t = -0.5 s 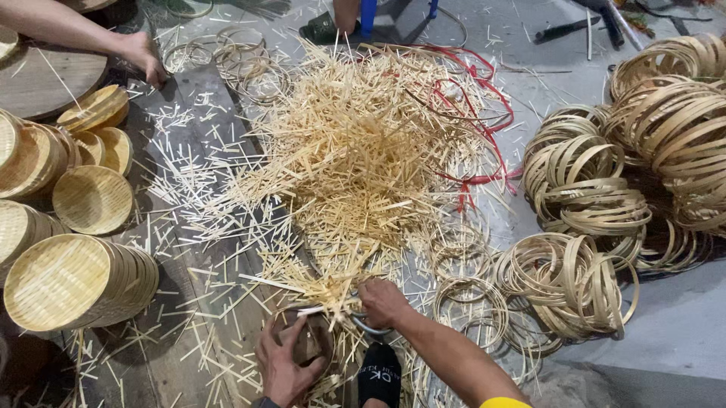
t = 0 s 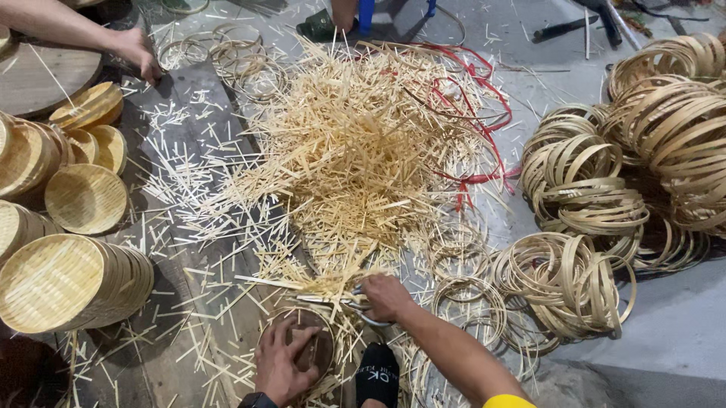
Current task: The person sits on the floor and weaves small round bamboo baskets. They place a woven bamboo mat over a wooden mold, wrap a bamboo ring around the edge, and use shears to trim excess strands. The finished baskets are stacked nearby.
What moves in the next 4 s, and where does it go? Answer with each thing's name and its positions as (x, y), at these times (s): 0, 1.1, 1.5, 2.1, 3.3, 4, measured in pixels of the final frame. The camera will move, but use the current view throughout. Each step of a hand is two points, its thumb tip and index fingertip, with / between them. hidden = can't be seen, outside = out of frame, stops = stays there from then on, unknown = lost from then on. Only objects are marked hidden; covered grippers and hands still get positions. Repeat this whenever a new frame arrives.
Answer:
grey-handled metal shears: (355, 306) (377, 281) stops
round dark wooden mold with block handle: (302, 343) (304, 366) (297, 361) (295, 360) (309, 335) (330, 378)
small round bamboo basket: (298, 340) (298, 361) (291, 363) (291, 366) (290, 342) (242, 377)
left hand: (313, 374)/(316, 327) (278, 334)/(274, 327) (254, 362)/(251, 364) (269, 386)/(274, 382) (272, 329)/(275, 329) (286, 379)/(271, 358)
right hand: (358, 311)/(364, 292) (313, 337)/(317, 332) (323, 344)/(333, 344) (329, 360)/(328, 362) (300, 353)/(321, 320) (345, 377)/(338, 360)

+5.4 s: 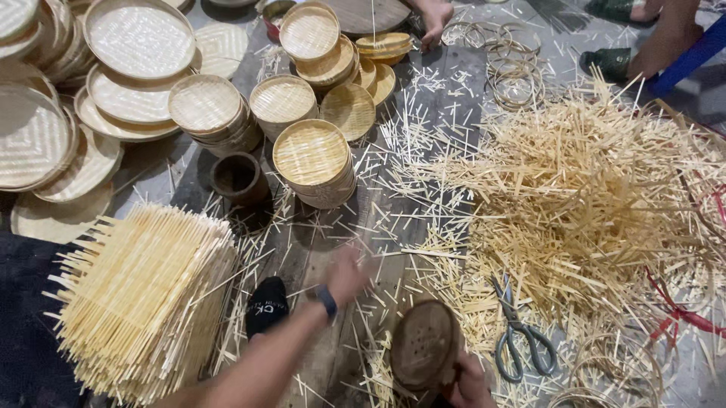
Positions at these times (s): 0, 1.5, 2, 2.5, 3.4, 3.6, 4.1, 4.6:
round dark wooden mold with block handle: (427, 348) (400, 320) (400, 320) (400, 320) (400, 320) (400, 320) hidden hidden
square woven bamboo mat: (134, 286) (139, 284) (138, 269) (151, 277) (65, 234) (201, 191) (400, 302) (398, 301)
left hand: (373, 261)/(369, 245) (183, 303)/(157, 286) (148, 285)/(143, 267) (175, 289)/(152, 263) (155, 272)/(148, 245) (225, 247)/(232, 222) (367, 328)/(363, 308) (359, 301)/(356, 295)
right hand: (450, 349)/(431, 334) (434, 349)/(426, 358) (435, 348)/(427, 357) (434, 346)/(427, 353) (444, 345)/(436, 348) (468, 340)/(448, 340) (437, 322)/(440, 318) (437, 323)/(440, 314)

